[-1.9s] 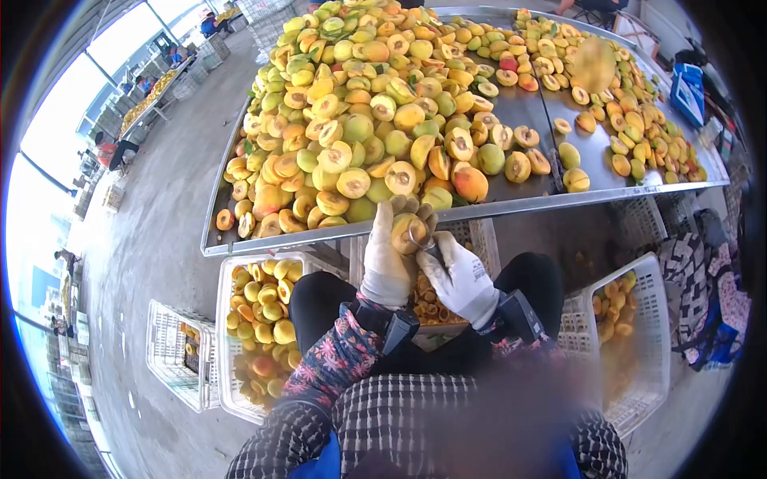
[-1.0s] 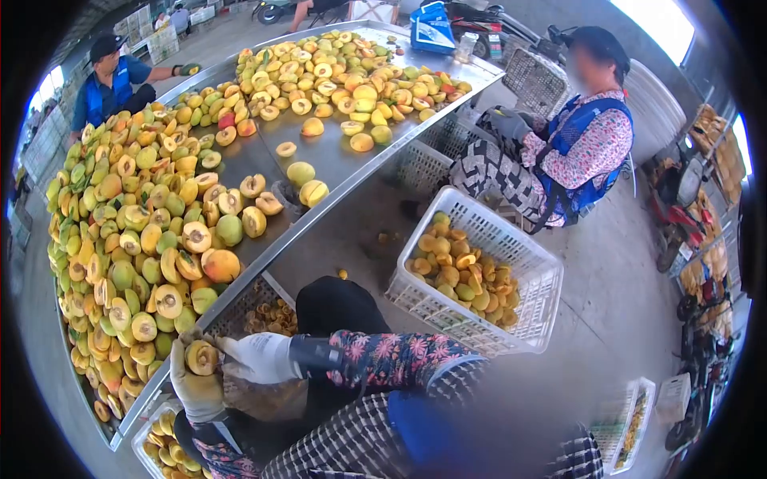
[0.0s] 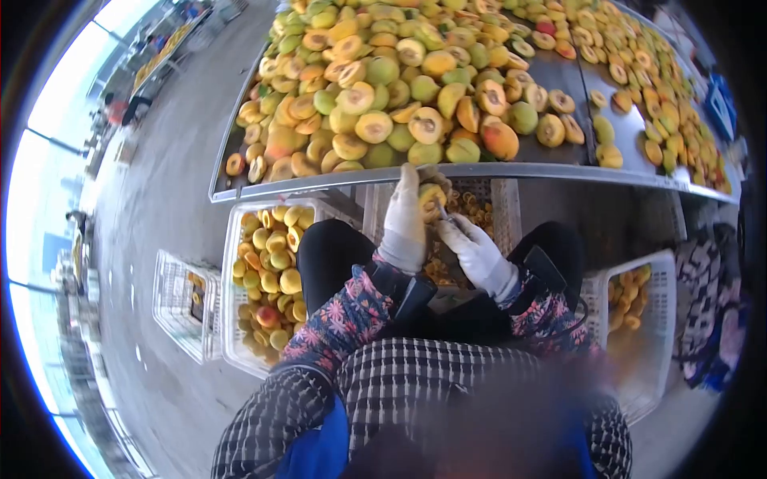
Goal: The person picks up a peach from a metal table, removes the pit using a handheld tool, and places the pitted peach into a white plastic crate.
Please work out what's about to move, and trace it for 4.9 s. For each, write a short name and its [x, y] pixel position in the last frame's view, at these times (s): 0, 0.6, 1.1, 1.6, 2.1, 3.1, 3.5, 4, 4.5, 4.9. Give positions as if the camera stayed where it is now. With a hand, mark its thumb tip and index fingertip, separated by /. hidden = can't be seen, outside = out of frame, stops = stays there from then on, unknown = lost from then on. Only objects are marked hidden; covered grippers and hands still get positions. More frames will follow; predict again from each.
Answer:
metal pitting tool: [445, 217] [439, 208] [443, 218] [440, 210] [438, 220] [451, 220] [442, 216] [438, 217] [464, 218] [461, 219]
left hand: [404, 166]/[431, 177] [401, 166]/[428, 167] [419, 163]/[441, 178] [417, 175]/[440, 186] [417, 169]/[438, 185] [440, 160]/[455, 184] [434, 158]/[449, 183] [424, 156]/[444, 175] [261, 192]/[244, 182] [363, 146]/[332, 142]
right hand: [443, 224]/[435, 218] [437, 221]/[427, 220] [436, 228]/[434, 222] [440, 224]/[432, 225] [437, 232]/[433, 225] [446, 232]/[453, 228] [443, 227]/[427, 230] [457, 216]/[441, 245] [473, 237]/[472, 209] [468, 243]/[467, 206]

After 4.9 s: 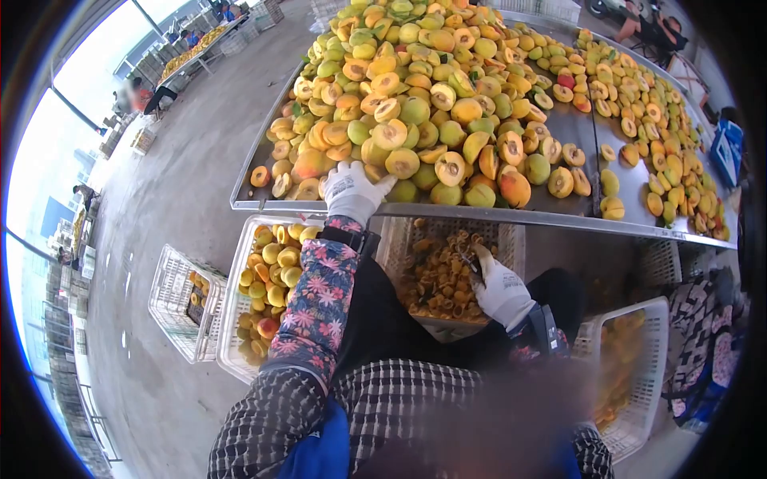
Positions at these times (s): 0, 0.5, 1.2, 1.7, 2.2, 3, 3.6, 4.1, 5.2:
metal pitting tool: [472, 257] [451, 223] [451, 252] [451, 247] [448, 253] [476, 247] [459, 254] [452, 222] [451, 242]
orange peach half: [370, 174] [416, 200] [446, 229] [447, 229] [450, 231] [370, 212] hidden hidden hidden
pale yellow peach half: [403, 163] [403, 163] [403, 163] [403, 163] [403, 163] [403, 163] [404, 170] [437, 208] [442, 220]
left hand: [390, 180]/[361, 172] [393, 176]/[414, 171] [437, 194]/[455, 211] [441, 192]/[457, 212] [446, 194]/[459, 213] [364, 188]/[372, 190] [410, 165]/[389, 163] [415, 180]/[433, 180] [429, 188]/[443, 197]
right hand: [476, 280]/[479, 246] [455, 249]/[457, 224] [448, 269]/[451, 247] [445, 262]/[441, 261] [441, 270]/[441, 257] [479, 263]/[478, 269] [461, 271]/[463, 259] [446, 239]/[458, 224] [448, 257]/[456, 238]

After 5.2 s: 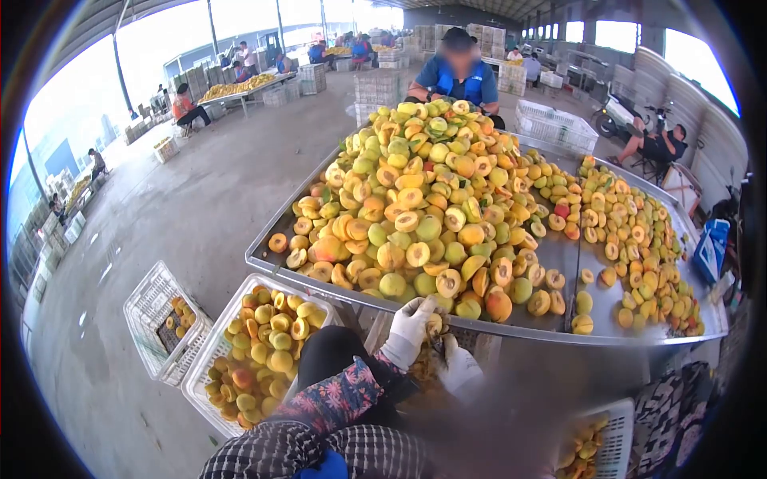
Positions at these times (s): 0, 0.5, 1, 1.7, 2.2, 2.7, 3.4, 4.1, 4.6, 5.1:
metal pitting tool: [439, 341] [436, 349] [434, 346] [435, 343] [464, 353] [457, 355] [457, 339] [451, 346] [444, 349] [438, 352]
pale yellow peach half: [434, 323] [436, 331] [436, 330] [438, 331] [385, 305] hidden hidden hidden hidden hidden
yellow peach half: [448, 283] [448, 283] [448, 283] [448, 283] [448, 283] [454, 280] [454, 324] [444, 333] [439, 334] [436, 338]
left hand: [430, 296]/[439, 305] [439, 304]/[444, 319] [441, 296]/[444, 317] [432, 292]/[445, 314] [395, 294]/[392, 281] [461, 286]/[449, 267] [444, 296]/[461, 303] [442, 310]/[457, 316] [438, 303]/[451, 320] [438, 307]/[449, 324]
right hand: [434, 353]/[443, 339] [428, 359]/[433, 350] [429, 351]/[424, 356] [441, 353]/[433, 364] [466, 368]/[471, 355] [458, 367]/[466, 353] [453, 352]/[462, 344] [446, 360]/[445, 358] [439, 362]/[443, 352] [433, 364]/[436, 358]

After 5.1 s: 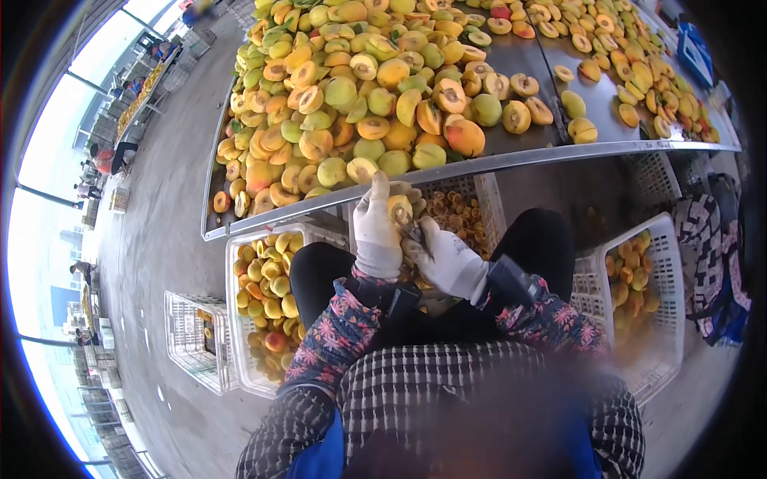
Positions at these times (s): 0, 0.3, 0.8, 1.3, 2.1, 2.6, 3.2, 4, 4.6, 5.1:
metal pitting tool: [410, 228] [417, 224] [418, 229] [410, 221] [434, 233] [381, 210] [389, 232] [421, 218] [412, 235] hidden
yellow peach half: [399, 212] [403, 209] [418, 209] [405, 203] hidden hidden hidden hidden hidden hidden
pale yellow peach half: [362, 170] [362, 170] [362, 170] [362, 170] [334, 169] [367, 195] [384, 211] hidden hidden hidden
left hand: [375, 176]/[403, 189] [397, 175]/[417, 193] [410, 170]/[422, 190] [381, 162]/[405, 177] [344, 177]/[331, 158] [324, 173]/[364, 168] [361, 173]/[384, 188] [257, 284]/[247, 279] [282, 314]/[274, 303] [253, 298]/[244, 290]
right hand: [409, 245]/[414, 234] [410, 244]/[401, 233] [416, 240]/[419, 234] [427, 222]/[419, 251] [438, 245]/[436, 216] [388, 228]/[393, 212] [387, 246]/[389, 233] [425, 230]/[426, 236] [414, 247]/[424, 250] [416, 242]/[424, 245]

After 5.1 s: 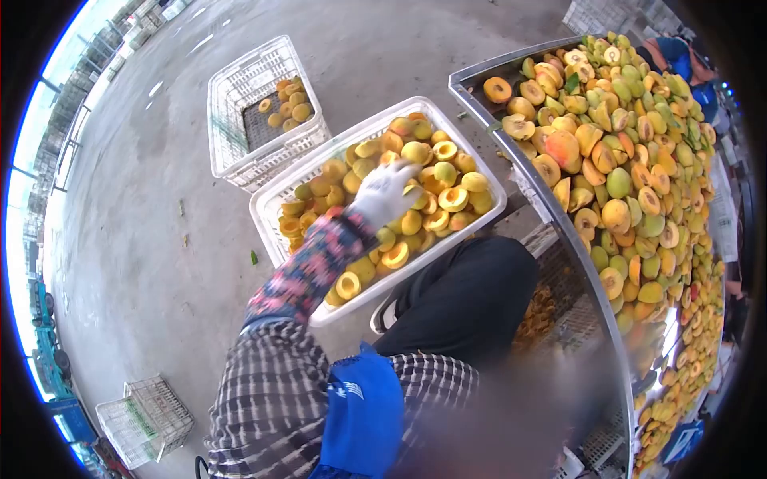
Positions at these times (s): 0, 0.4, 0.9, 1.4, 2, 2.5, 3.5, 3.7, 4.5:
left hand: [418, 190]/[416, 171] [426, 159]/[415, 142] [325, 246]/[317, 239] [309, 215]/[320, 197] [406, 181]/[402, 154] [460, 205]/[455, 189] [308, 315]/[334, 295] [313, 312]/[328, 288] [339, 290]/[339, 286]
right hand: [559, 343]/[555, 347] [556, 352]/[553, 358] [553, 355]/[548, 362] [549, 349]/[543, 353] [548, 345]/[544, 349] [540, 347]/[541, 353] [539, 349]/[536, 349] [541, 345]/[536, 345] [543, 346]/[544, 355]

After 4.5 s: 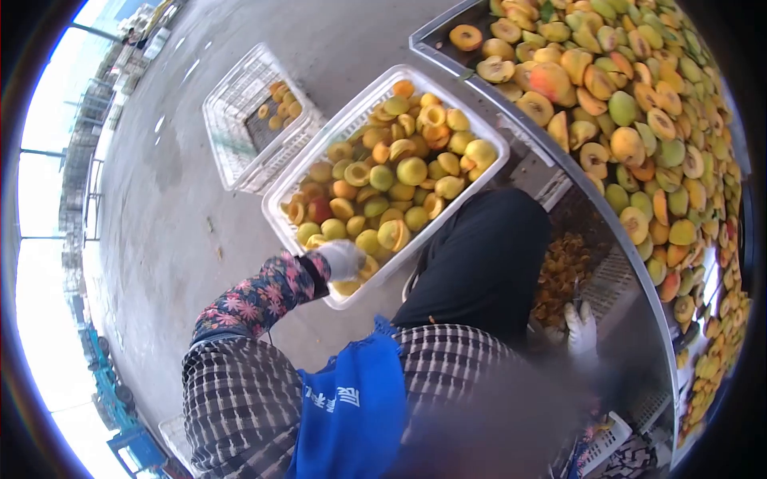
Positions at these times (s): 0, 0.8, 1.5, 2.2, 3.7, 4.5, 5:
metal pitting tool: hidden hidden [570, 288] [587, 300] [655, 294] [640, 293] [631, 304]
yellow-green peach half: [633, 225] [633, 225] [633, 225] hidden [667, 276] [653, 272] [648, 285]
left hand: [355, 271]/[355, 266] [440, 136]/[434, 112] [410, 142]/[404, 127] [614, 179]/[613, 148] [683, 246]/[684, 258] [669, 243]/[668, 250] [678, 239]/[660, 288]
right hand: [569, 304]/[572, 314] [568, 300]/[568, 293] [561, 301]/[562, 300] [580, 317]/[578, 312] [642, 311]/[659, 295] [630, 305]/[637, 286] [623, 320]/[627, 306]

